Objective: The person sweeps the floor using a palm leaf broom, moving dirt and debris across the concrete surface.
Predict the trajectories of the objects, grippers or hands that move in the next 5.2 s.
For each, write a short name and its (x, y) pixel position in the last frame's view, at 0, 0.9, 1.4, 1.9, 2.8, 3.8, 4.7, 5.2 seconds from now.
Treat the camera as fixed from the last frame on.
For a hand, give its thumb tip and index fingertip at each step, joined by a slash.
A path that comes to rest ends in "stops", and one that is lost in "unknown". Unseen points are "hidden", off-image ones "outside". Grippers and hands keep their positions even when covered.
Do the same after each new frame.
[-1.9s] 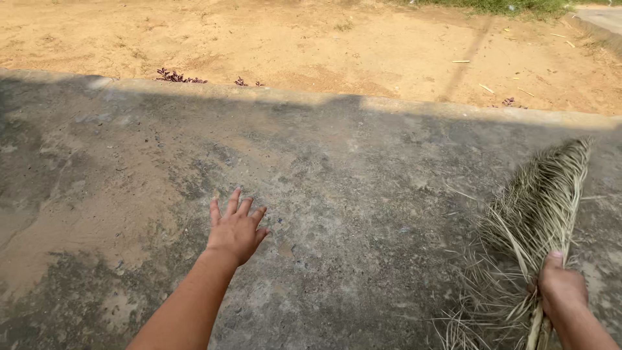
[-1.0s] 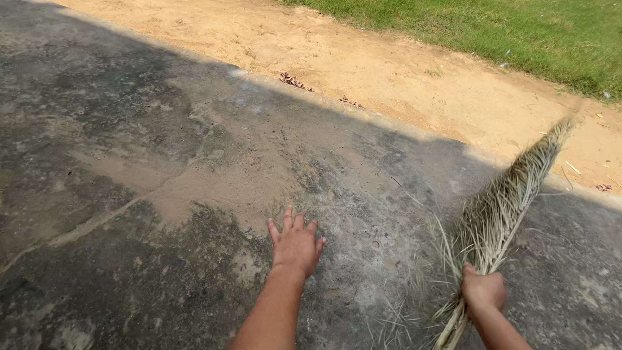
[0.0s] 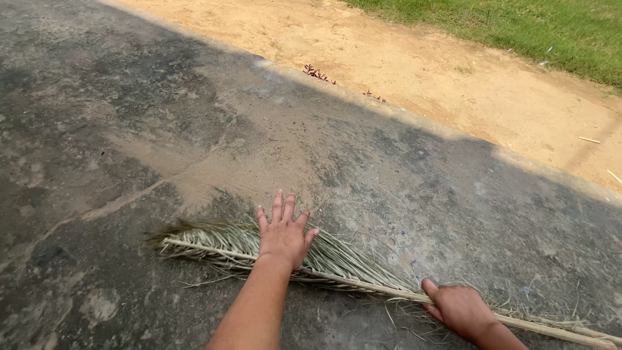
dried palm leaf broom: (335, 270) (348, 187) (334, 266) (310, 281) (372, 185) (155, 283) (254, 177) (226, 180)
left hand: (316, 228)/(306, 208) (307, 212)/(300, 185) (308, 212)/(302, 184) (316, 210)/(310, 181) (300, 208)/(292, 184) (288, 209)/(284, 190) (132, 193)/(100, 189) (130, 190)/(95, 189)
right hand: (421, 303)/(427, 290) (383, 226)/(397, 227) (412, 293)/(425, 286) (387, 296)/(404, 284) (415, 225)/(429, 248) (286, 296)/(306, 315) (290, 200)/(298, 228) (259, 196)/(272, 221)

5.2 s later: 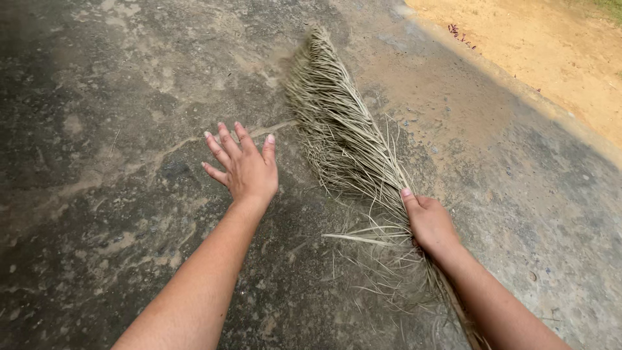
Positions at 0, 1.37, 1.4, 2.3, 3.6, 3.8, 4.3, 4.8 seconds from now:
dried palm leaf broom: (367, 156) (177, 161) (157, 171) (160, 178) (272, 230) (362, 167) (319, 199) (274, 149)
left hand: (271, 138)/(236, 125) outside outside (3, 245)/outside (92, 205)/(52, 198) (138, 196)/(104, 186) (198, 191)/(168, 182) (284, 191)/(266, 179)
right hand: (403, 187)/(406, 219) (219, 205)/(231, 235) (214, 212)/(224, 242) (236, 201)/(247, 223) (356, 255)/(371, 243) (426, 211)/(443, 222) (413, 225)/(430, 228) (256, 285)/(274, 237)

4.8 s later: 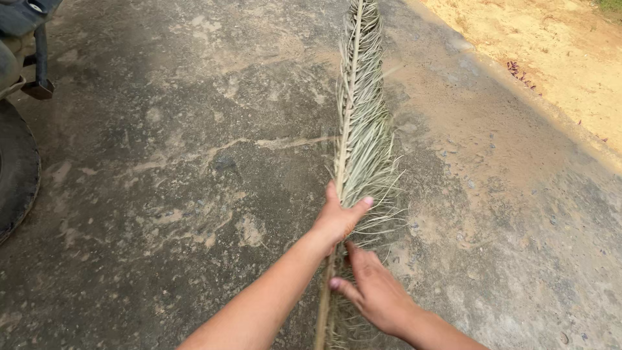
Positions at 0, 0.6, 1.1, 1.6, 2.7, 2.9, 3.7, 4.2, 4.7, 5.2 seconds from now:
dried palm leaf broom: (355, 160) (149, 170) (360, 156) (187, 218) (272, 178) (373, 121) (407, 214) (407, 220) (535, 172) (577, 226)
left hand: (361, 199)/(341, 187) (72, 241)/(67, 216) (330, 177)/(315, 166) (88, 286)/(80, 258) (216, 231)/(198, 217) (359, 144)/(341, 135) (339, 131)/(317, 101) (391, 140)/(387, 103) (450, 161)/(456, 129) (485, 184)/(494, 150)
right hand: (330, 279)/(346, 240) (456, 244)/(456, 226) (454, 239)/(452, 225) (481, 225)/(485, 207) (526, 233)/(531, 217) (533, 230)/(537, 214) (490, 270)/(492, 279) (479, 266)/(473, 267) (546, 225)/(553, 244) outside

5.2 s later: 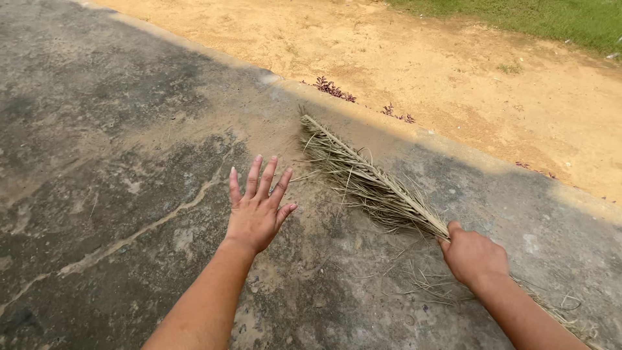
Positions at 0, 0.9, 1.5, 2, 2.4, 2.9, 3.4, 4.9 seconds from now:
dried palm leaf broom: (394, 196) (434, 147) (228, 198) (403, 147) (356, 215) (454, 158) (433, 210) (492, 218)
left hand: (295, 203)/(290, 169) (306, 202)/(288, 176) (205, 196)/(169, 194) (236, 187)/(207, 176) (278, 192)/(253, 177) (286, 195)/(262, 176) (321, 205)/(299, 178) (319, 224)/(304, 196)
right hand: (441, 240)/(455, 236) (442, 198)/(462, 185) (280, 233)/(261, 217) (411, 191)/(426, 191) (427, 257)/(441, 255) (483, 223)/(502, 224) (498, 281)/(516, 286) (489, 272)/(500, 293)

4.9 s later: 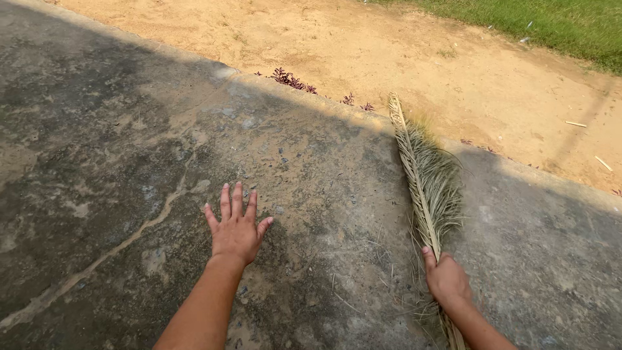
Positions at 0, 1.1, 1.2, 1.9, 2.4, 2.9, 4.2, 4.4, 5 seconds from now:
dried palm leaf broom: (428, 199) (377, 186) (393, 170) (316, 143) (299, 126) (395, 148) (245, 158) (254, 277) (258, 292)
left hand: (270, 216)/(254, 191) (271, 204)/(257, 171) (272, 202)/(257, 169) (221, 188)/(197, 167) (225, 192)/(201, 170) (221, 192)/(201, 170) (233, 191)/(214, 171) (187, 313)/(185, 293) (192, 341)/(182, 332)
right hand: (426, 247)/(438, 265) (416, 216)/(430, 248) (413, 195)/(421, 226) (338, 165)/(346, 190) (305, 133)/(318, 157) (422, 162)/(438, 184) (279, 189)/(278, 175) (320, 155)/(316, 150) (349, 154)/(348, 149)

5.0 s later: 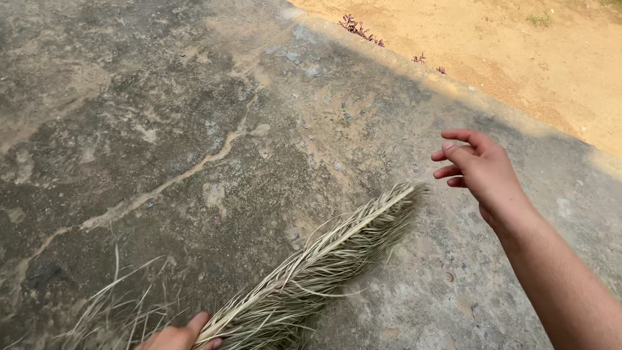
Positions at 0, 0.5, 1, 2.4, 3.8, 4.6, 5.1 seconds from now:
dried palm leaf broom: (296, 277) (303, 131) (267, 186) (347, 158) (355, 113) (416, 156) (363, 173)
left hand: (224, 320)/(213, 304) (278, 170)/(259, 176) (213, 222)/(201, 203) (326, 193)/(312, 182) (366, 137)/(338, 128) (260, 195)/(234, 173) (245, 187)/(221, 159)
right hand: (450, 146)/(444, 136) (462, 147)/(456, 137) (435, 158)/(426, 149) (496, 183)/(485, 173) (388, 223)/(396, 202) (462, 201)/(479, 208) (428, 228)/(456, 230)

